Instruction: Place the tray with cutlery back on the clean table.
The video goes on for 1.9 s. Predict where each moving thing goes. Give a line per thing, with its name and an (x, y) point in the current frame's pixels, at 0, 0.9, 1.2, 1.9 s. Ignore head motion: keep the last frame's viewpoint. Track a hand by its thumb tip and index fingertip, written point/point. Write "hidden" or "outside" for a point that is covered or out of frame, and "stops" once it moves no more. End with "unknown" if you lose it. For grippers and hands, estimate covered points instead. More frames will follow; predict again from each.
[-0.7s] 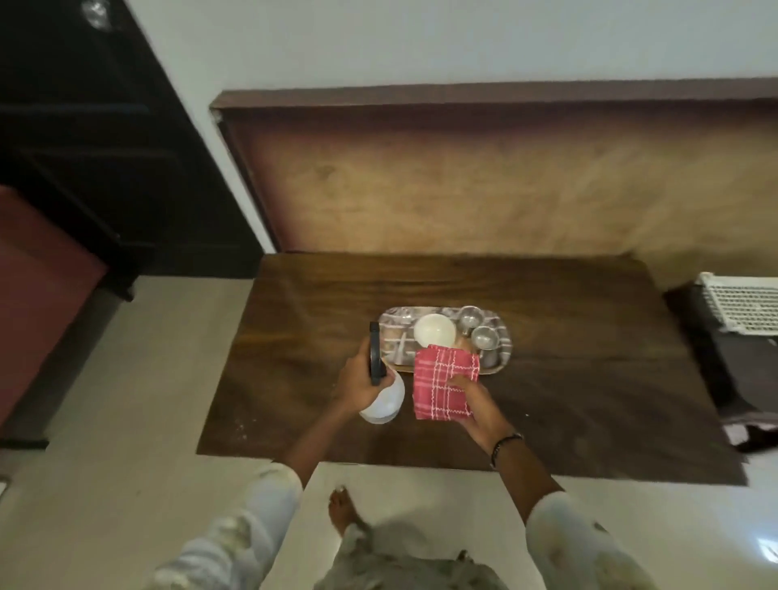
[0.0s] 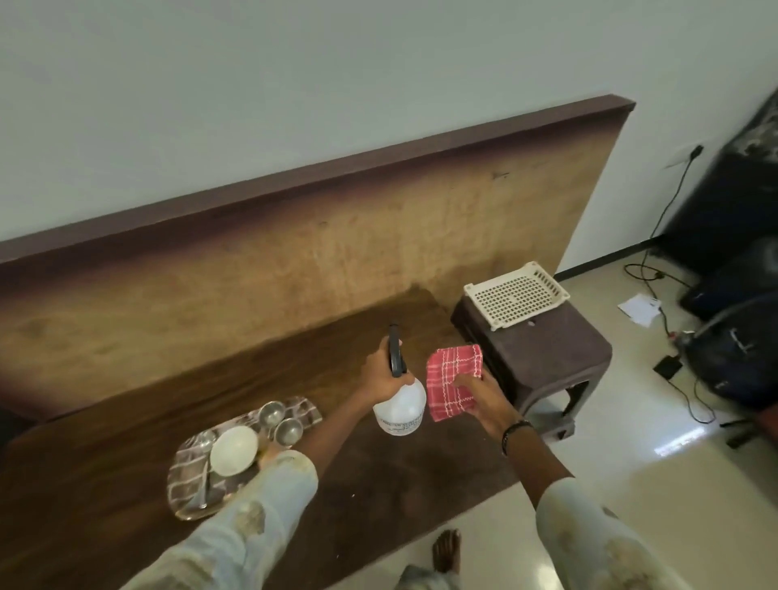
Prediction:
white spray bottle with black nozzle: (399, 393) (520, 273) (512, 276) (508, 282)
red checked cloth: (453, 381) (558, 278) (544, 277) (532, 286)
left hand: (412, 378)/(399, 346) (526, 264)/(507, 253) (516, 271)/(496, 262) (514, 283)/(493, 274)
right hand: (451, 381)/(453, 367) (560, 278)/(553, 274) (545, 278)/(539, 273) (537, 285)/(536, 283)

